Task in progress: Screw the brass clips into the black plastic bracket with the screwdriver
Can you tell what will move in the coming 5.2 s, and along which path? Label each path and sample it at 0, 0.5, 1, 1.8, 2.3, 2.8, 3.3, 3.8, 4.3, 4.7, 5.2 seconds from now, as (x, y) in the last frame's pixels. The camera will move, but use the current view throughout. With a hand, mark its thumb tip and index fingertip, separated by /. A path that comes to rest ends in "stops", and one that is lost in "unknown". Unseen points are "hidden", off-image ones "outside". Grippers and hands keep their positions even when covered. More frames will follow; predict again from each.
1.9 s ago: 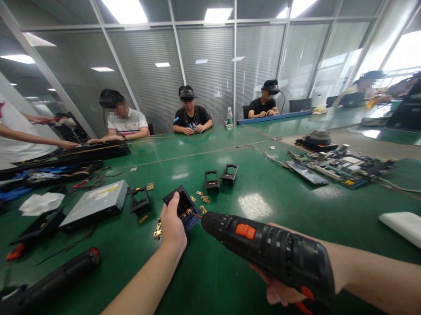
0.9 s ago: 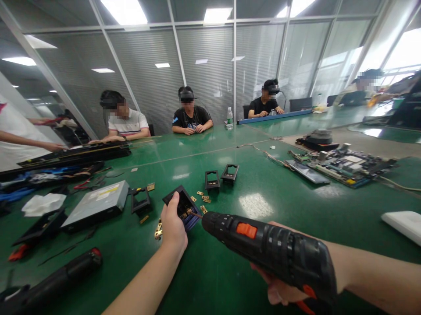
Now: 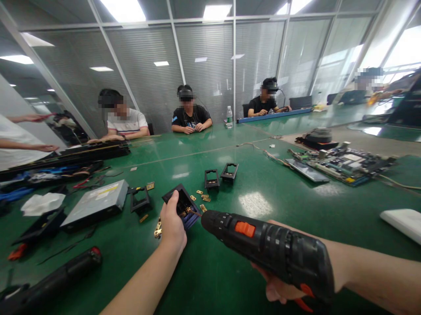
black and orange cordless screwdriver: (270, 248) (269, 247) (268, 246) (269, 249) (268, 247) (265, 247) (268, 245) (269, 243) (268, 244) (269, 245) (265, 236)
right hand: (288, 313)/(279, 301) (283, 306)/(277, 301) (289, 312)/(274, 295) (284, 309)/(277, 297) (284, 308)/(281, 303) (283, 314)/(277, 294) (280, 305)/(276, 298) (282, 305)/(274, 299) (282, 301)/(275, 299) (286, 302)/(275, 303) (269, 282)/(240, 223)

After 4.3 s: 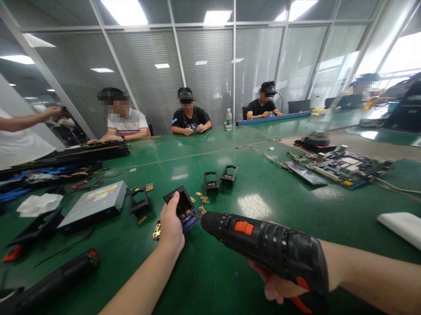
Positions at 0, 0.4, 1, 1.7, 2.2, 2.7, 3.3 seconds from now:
black and orange cordless screwdriver: (267, 246) (268, 247) (264, 238) (276, 243) (278, 249) (268, 235) (267, 240)
right hand: (281, 303)/(274, 301) (285, 304)/(274, 305) (268, 284)/(240, 224) (269, 288)/(243, 218) (274, 288)/(248, 217) (267, 276)/(235, 218) (268, 281)/(235, 221)

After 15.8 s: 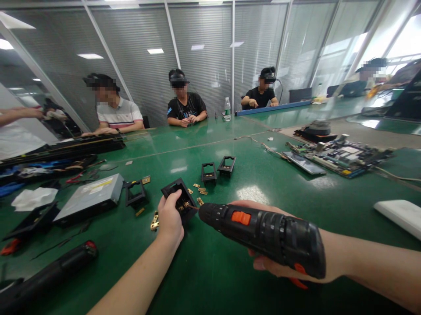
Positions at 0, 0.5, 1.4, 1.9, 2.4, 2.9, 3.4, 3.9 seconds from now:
black and orange cordless screwdriver: (264, 234) (263, 233) (259, 226) (255, 230) (257, 230) (258, 223) (256, 230) (259, 228)
left hand: (181, 190)/(179, 188) (180, 190)/(179, 188) (182, 190)/(181, 189) (184, 191)/(185, 190) (186, 188)/(188, 195) (185, 190)/(184, 185) stops
right hand: (267, 278)/(230, 211) (267, 278)/(233, 209) (259, 274)/(232, 227) (257, 272)/(265, 255) (265, 277)/(273, 259) (264, 265)/(273, 251) (260, 263)/(250, 237) (260, 258)/(252, 235)

